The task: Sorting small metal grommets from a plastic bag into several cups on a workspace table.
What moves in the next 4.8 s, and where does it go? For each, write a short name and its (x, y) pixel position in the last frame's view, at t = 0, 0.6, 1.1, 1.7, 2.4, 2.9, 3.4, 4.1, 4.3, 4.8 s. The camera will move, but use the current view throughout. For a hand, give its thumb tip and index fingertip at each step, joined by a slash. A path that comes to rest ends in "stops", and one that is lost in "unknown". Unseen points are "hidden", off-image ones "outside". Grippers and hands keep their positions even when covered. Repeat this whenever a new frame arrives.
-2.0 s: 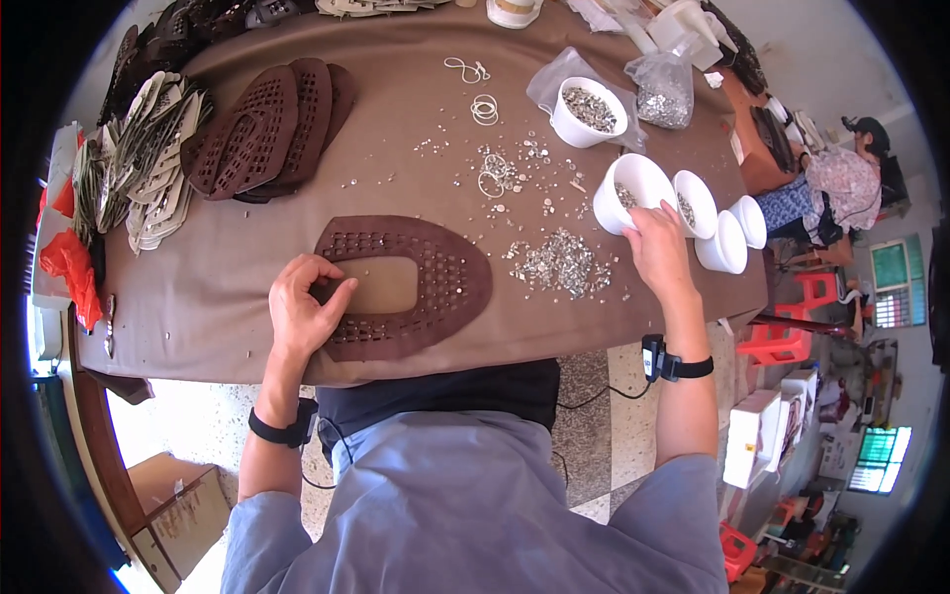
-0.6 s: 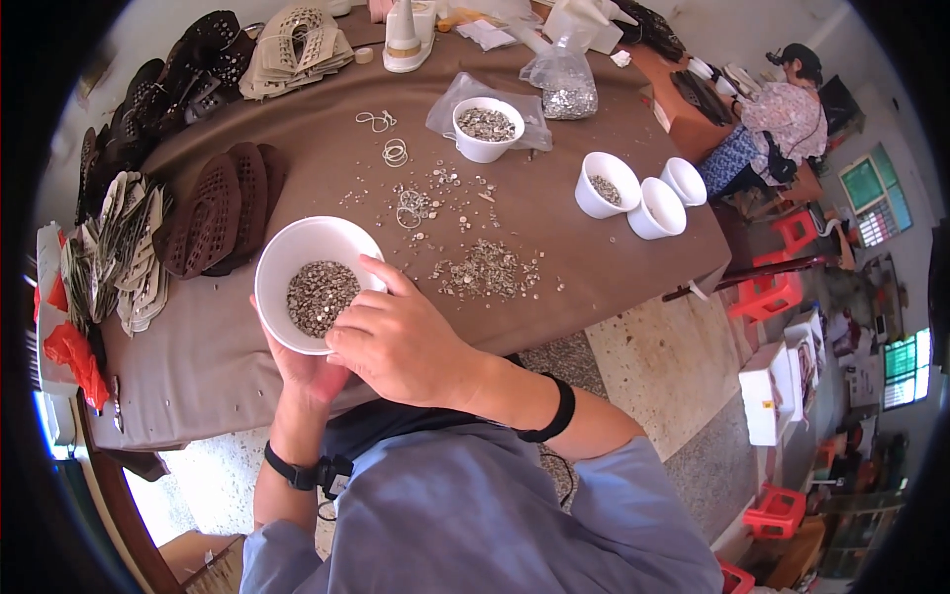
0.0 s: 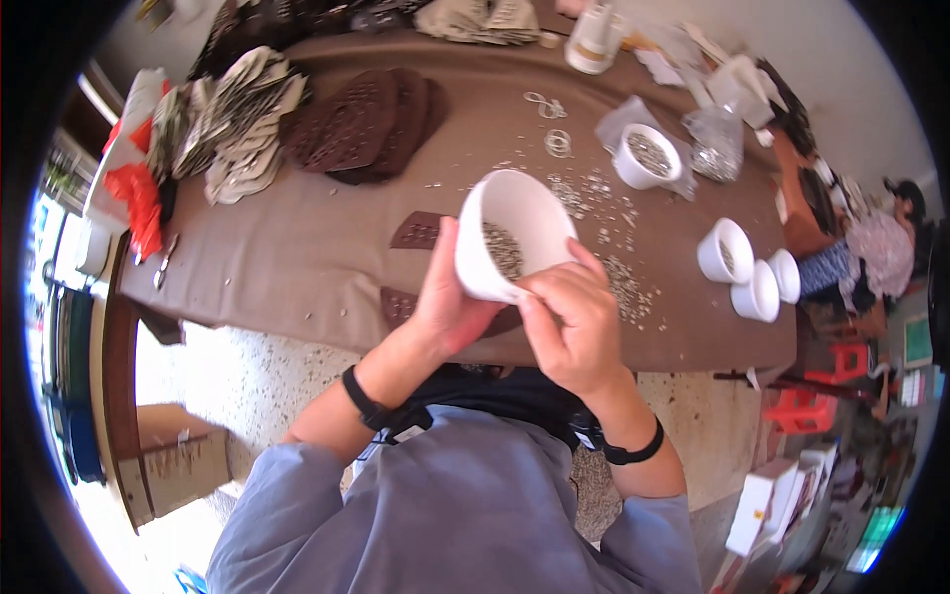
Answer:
white cup of small metal grommets: (517, 235) (527, 232) (524, 235) (666, 211) (679, 226) stops
empty white cup: (472, 267) (484, 252) (481, 251) (481, 243) (502, 274) (545, 286) (539, 275) (587, 304) (693, 298) (746, 311)
white cup of small metal grommets: (756, 291) (756, 291) (756, 291) (756, 291) (759, 282) (767, 287) (613, 281) (592, 300) (694, 296) (749, 309)
left hand: (442, 214)/(513, 207) (474, 223)/(502, 215) (467, 234)/(483, 222) (420, 219)/(476, 213) (442, 235)/(501, 238) (492, 242)/(545, 250) (524, 242)/(579, 251) (522, 250)/(575, 268) (497, 248)/(522, 250) (418, 294)/(418, 266)
right hand: (523, 297)/(524, 295) (529, 270)/(534, 271) (521, 270)/(539, 270) (656, 228)/(669, 238) (747, 281)/(760, 275) (755, 320)/(753, 318) (628, 345)/(633, 339) (597, 348)/(602, 353) (676, 340)/(684, 343) (726, 325)/(736, 317)

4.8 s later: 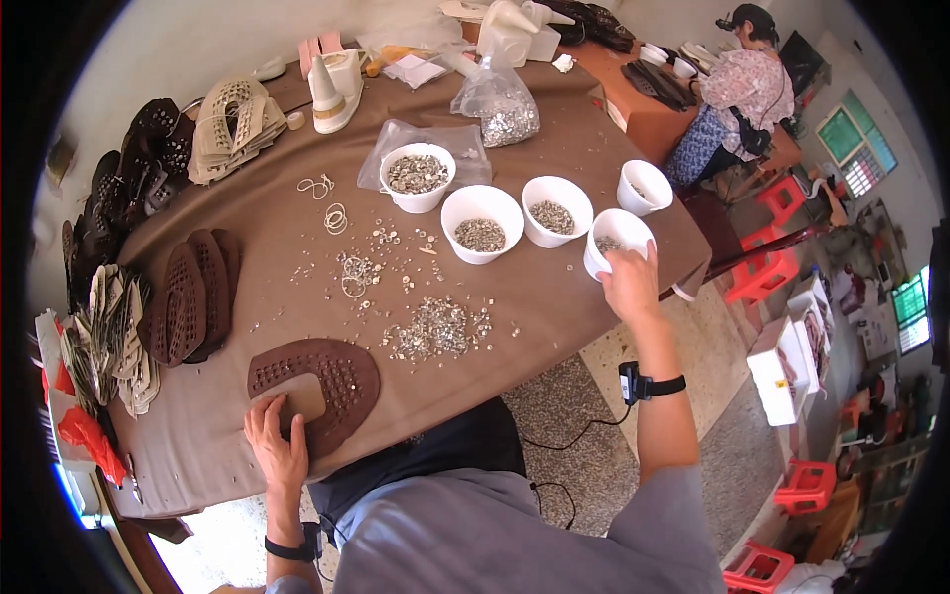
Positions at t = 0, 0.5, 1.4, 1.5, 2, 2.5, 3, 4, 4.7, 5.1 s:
empty white cup: (615, 249) (611, 249) (620, 246) (633, 236) (611, 215) (569, 206) (587, 189) (514, 144) stops
white cup of small metal grommets: (619, 244) (613, 242) (622, 240) (634, 232) (611, 211) (565, 203) (579, 191) (517, 137) stops
white cup of shiny metal grommets: (644, 187) (644, 187) (644, 187) (644, 187) (644, 187) (644, 187) (644, 187) (631, 185) (636, 230) (613, 263)
right hand: (602, 276)/(607, 262) (640, 221)/(645, 216) (625, 285)/(632, 272) (640, 280)/(644, 268) (637, 262)/(640, 247) (597, 189)/(593, 195) (616, 173)/(607, 180) (623, 166)/(629, 158) (643, 265)/(639, 256) (621, 301)/(620, 295)

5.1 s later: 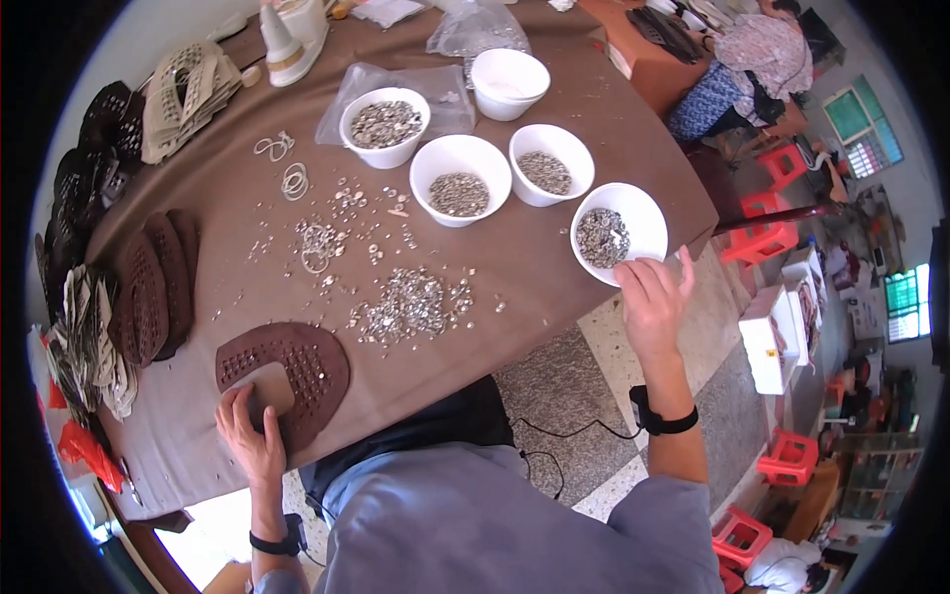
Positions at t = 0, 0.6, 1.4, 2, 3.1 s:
white cup of shiny metal grommets: (619, 233) (575, 225) (550, 244) stops
left hand: (267, 408)/(246, 387) (284, 406)/(254, 382) (319, 436)/(294, 405) (372, 437)/(343, 379) (376, 410)/(350, 376)
right hand: (625, 276)/(624, 270) (601, 254)/(596, 239) (454, 319)/(450, 313) (467, 293)/(467, 286) (441, 228)/(446, 226)

